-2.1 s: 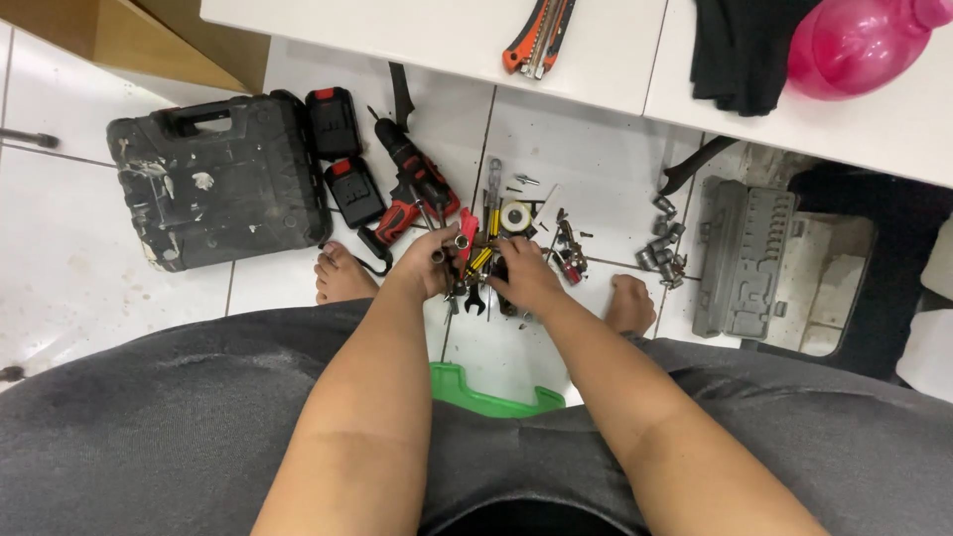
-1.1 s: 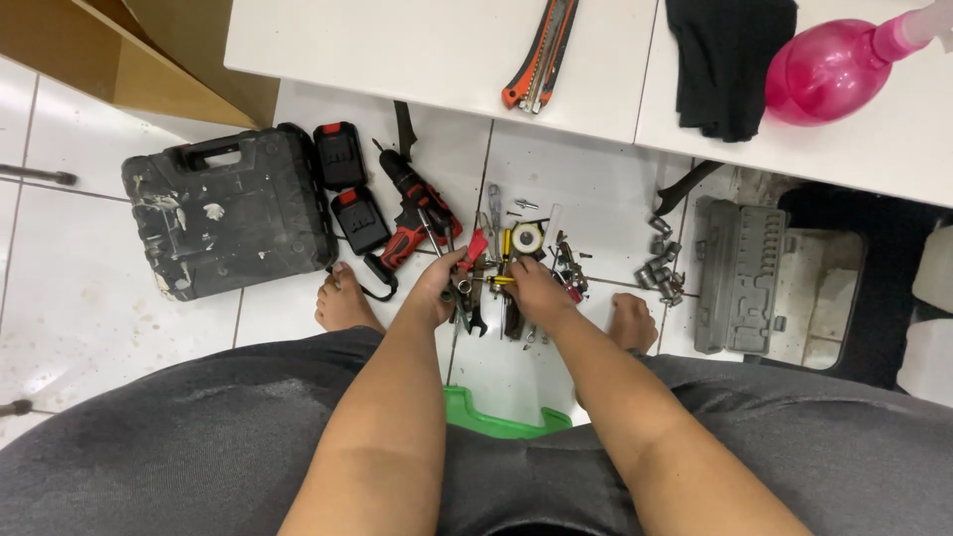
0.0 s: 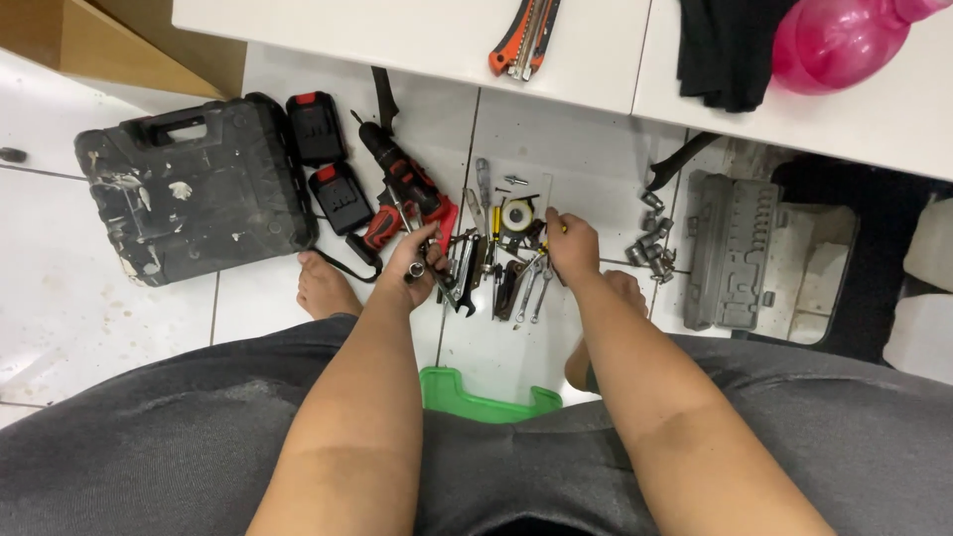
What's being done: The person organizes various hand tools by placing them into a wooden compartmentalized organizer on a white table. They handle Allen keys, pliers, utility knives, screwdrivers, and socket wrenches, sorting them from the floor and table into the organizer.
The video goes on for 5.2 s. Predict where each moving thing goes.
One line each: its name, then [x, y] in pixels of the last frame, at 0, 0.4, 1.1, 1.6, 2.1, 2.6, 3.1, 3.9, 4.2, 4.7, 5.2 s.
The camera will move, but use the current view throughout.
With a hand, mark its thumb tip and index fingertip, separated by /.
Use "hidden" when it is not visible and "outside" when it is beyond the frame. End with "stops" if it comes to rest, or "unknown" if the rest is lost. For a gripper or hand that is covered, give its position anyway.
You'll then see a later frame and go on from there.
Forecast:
Y-shaped socket wrenches: [420, 250] [420, 253] [437, 261] [429, 255] [417, 257] [412, 252] [402, 270] [414, 242] [382, 249] [348, 283] [343, 271]
bunch of yellow, clear and red screwdrivers: [554, 226] [519, 244] [476, 183] [540, 206] [521, 227] [527, 221] [498, 223] [582, 231] [494, 239] [426, 282] [416, 239]
red utility knife: [445, 229] [445, 229] [445, 229] [445, 229] [445, 229] [445, 229] [445, 229] [445, 229] [445, 229] [445, 229] [475, 231]
left hand: [435, 219]/[440, 236] [438, 222]/[439, 239] [452, 222]/[456, 238] [382, 249]/[383, 250] [433, 222]/[437, 239] [427, 220]/[431, 237] [420, 235]/[426, 252] [431, 212]/[434, 228] [394, 212]/[394, 224] [346, 241]/[354, 251] [354, 238]/[358, 248]
right hand: [550, 210]/[551, 228] [526, 224]/[535, 219] [468, 197]/[483, 180] [521, 217]/[529, 209] [509, 237]/[520, 237] [502, 227]/[525, 222] [487, 236]/[510, 228] [559, 226]/[568, 227] [490, 254]/[499, 248] [438, 282]/[425, 278] [423, 253]/[407, 229]

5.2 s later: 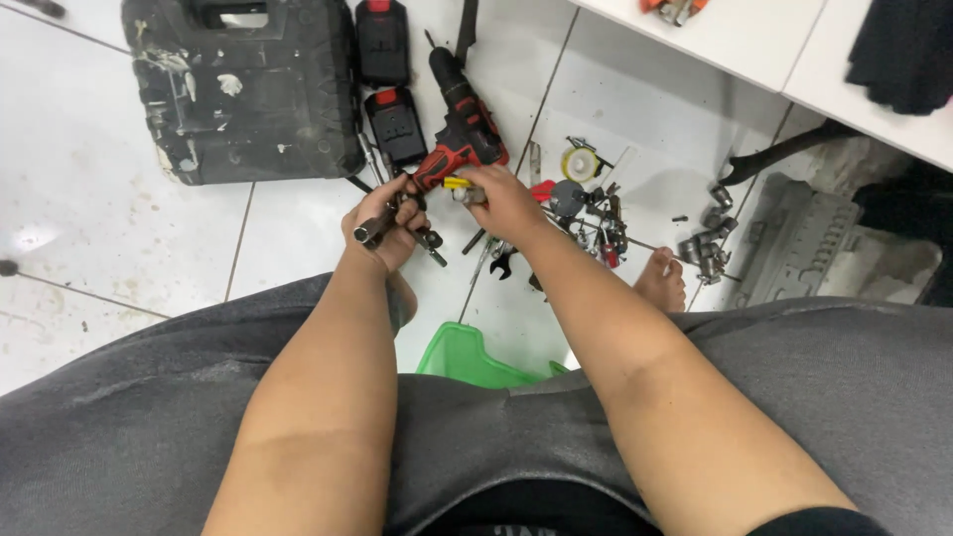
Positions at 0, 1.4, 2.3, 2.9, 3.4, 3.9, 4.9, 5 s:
Y-shaped socket wrenches: [392, 208] [567, 200] [563, 200] [592, 225] [642, 205] [681, 247] outside outside
bunch of yellow, clear and red screwdrivers: [468, 189] [615, 243] [715, 215] [631, 222] [709, 149] [776, 67] outside outside
left hand: [409, 175]/[411, 187] [554, 171]/[550, 187] [553, 169]/[549, 187] [594, 200]/[590, 212] [629, 183]/[609, 202] [592, 210]/[573, 216] outside outside
right hand: [472, 205]/[460, 176] [598, 257]/[619, 244] [678, 209]/[711, 204] [608, 206]/[615, 205] [685, 130]/[685, 130] [735, 57]/[724, 59] outside outside

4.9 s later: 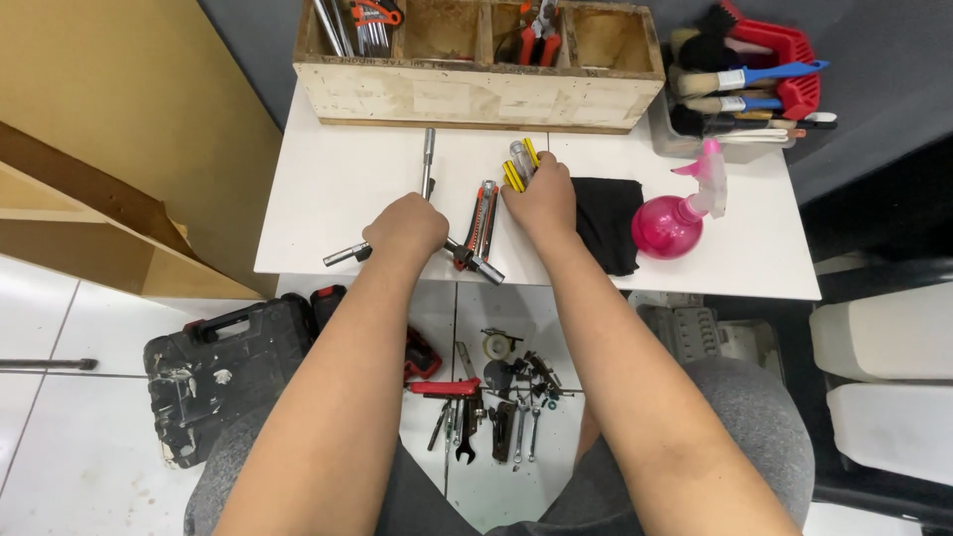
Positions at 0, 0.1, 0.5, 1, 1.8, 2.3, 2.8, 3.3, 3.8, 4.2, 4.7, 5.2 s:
Y-shaped socket wrenches: [421, 226] [422, 226] [408, 229] [410, 227] [415, 213] [418, 219] [417, 220] [457, 253] stops
bunch of yellow, clear and red screwdrivers: [523, 168] [522, 166] [515, 178] [553, 229] stops
red utility knife: [444, 387] [444, 387] [444, 387] [444, 387] [444, 387] [444, 387] [444, 387] [444, 387] [441, 388] [453, 390] [475, 393] [477, 386]
left hand: [427, 230]/[415, 224] [425, 228]/[415, 221] [417, 229]/[400, 206] [412, 227]/[403, 200] [415, 203]/[413, 181] [424, 205]/[419, 186] [427, 230]/[432, 212] [430, 409]/[418, 407] [451, 435]/[439, 425] [449, 436]/[443, 429] [450, 400]/[437, 398] [479, 388]/[471, 385]
right hand: [511, 192]/[541, 160] [505, 188]/[543, 154] [494, 196]/[518, 155] [471, 236]/[462, 210] [433, 254]/[440, 228] [435, 247]/[441, 226] [442, 275]/[447, 252] [483, 356]/[487, 347] [467, 407]/[459, 384] [466, 398]/[463, 389] [490, 393]/[487, 391] [487, 389]/[493, 399]

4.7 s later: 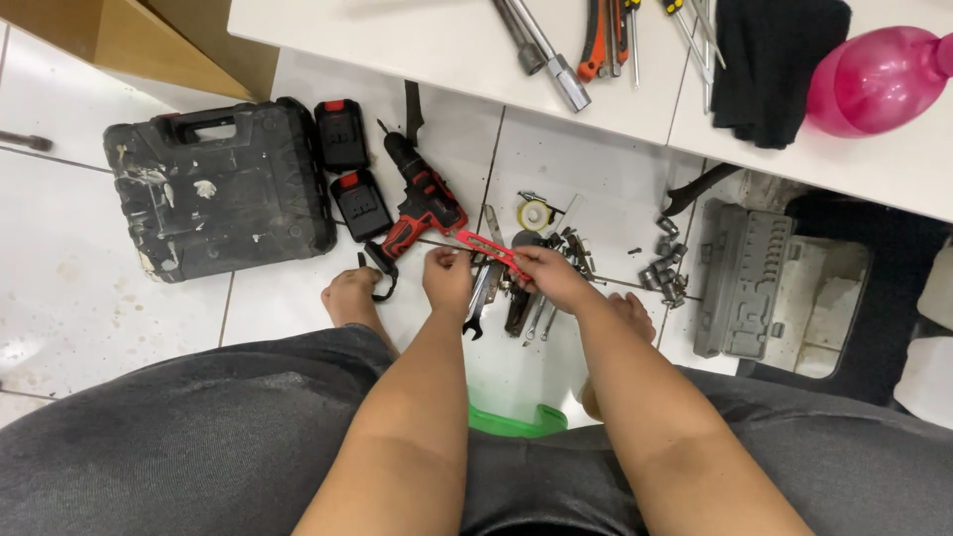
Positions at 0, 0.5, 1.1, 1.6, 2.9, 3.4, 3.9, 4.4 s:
red utility knife: [494, 255] [499, 247] [520, 240] [494, 239] [490, 259] [470, 274] stops
left hand: [465, 256]/[450, 251] [501, 249]/[491, 245] [525, 233]/[512, 220] [486, 225]/[474, 221] [497, 250]/[478, 240] [474, 268]/[459, 259] stops
right hand: [512, 257]/[507, 255] [510, 253]/[513, 265] [527, 219]/[507, 241] [520, 247]/[509, 250] [508, 262]/[511, 255] [489, 242]/[502, 226] [488, 233]/[497, 224] [490, 237]/[494, 230]

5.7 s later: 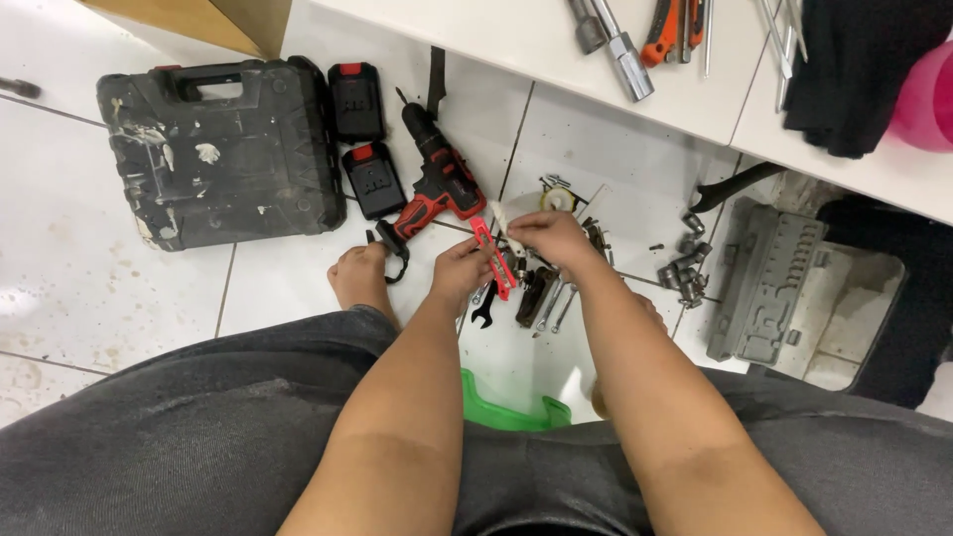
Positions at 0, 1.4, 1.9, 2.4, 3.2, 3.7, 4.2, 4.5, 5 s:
red utility knife: [493, 256] [508, 248] [518, 256] stops
silver utility knife blade: [505, 226] [548, 295] [548, 298] [531, 272] [528, 267] stops
left hand: [496, 245]/[481, 239] [505, 232]/[492, 230] [515, 237]/[501, 233] stops
right hand: [511, 227]/[515, 221] [554, 305]/[556, 292] [547, 303]/[550, 290] [535, 291]/[544, 269] [536, 293]/[546, 267] [538, 296]/[544, 268] stops

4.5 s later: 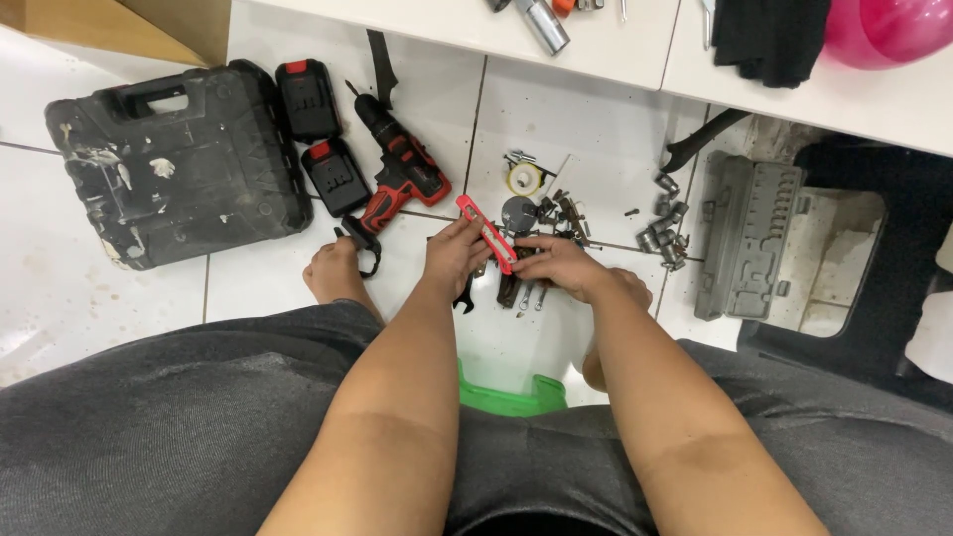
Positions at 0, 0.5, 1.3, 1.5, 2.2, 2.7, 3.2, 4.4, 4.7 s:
red utility knife: [487, 232] [487, 232] [453, 244] [436, 248] stops
left hand: [485, 215]/[472, 214] [486, 214]/[472, 214] [451, 223]/[445, 220] [436, 227]/[432, 225] [384, 265]/[381, 244] [436, 218]/[429, 217] stops
right hand: [516, 279]/[516, 244] [515, 275]/[512, 244] [505, 239]/[507, 225] [491, 239]/[488, 217] [486, 247]/[500, 231] [484, 243]/[500, 226] [488, 233]/[504, 213] [501, 216]/[548, 174] [505, 211]/[555, 175]

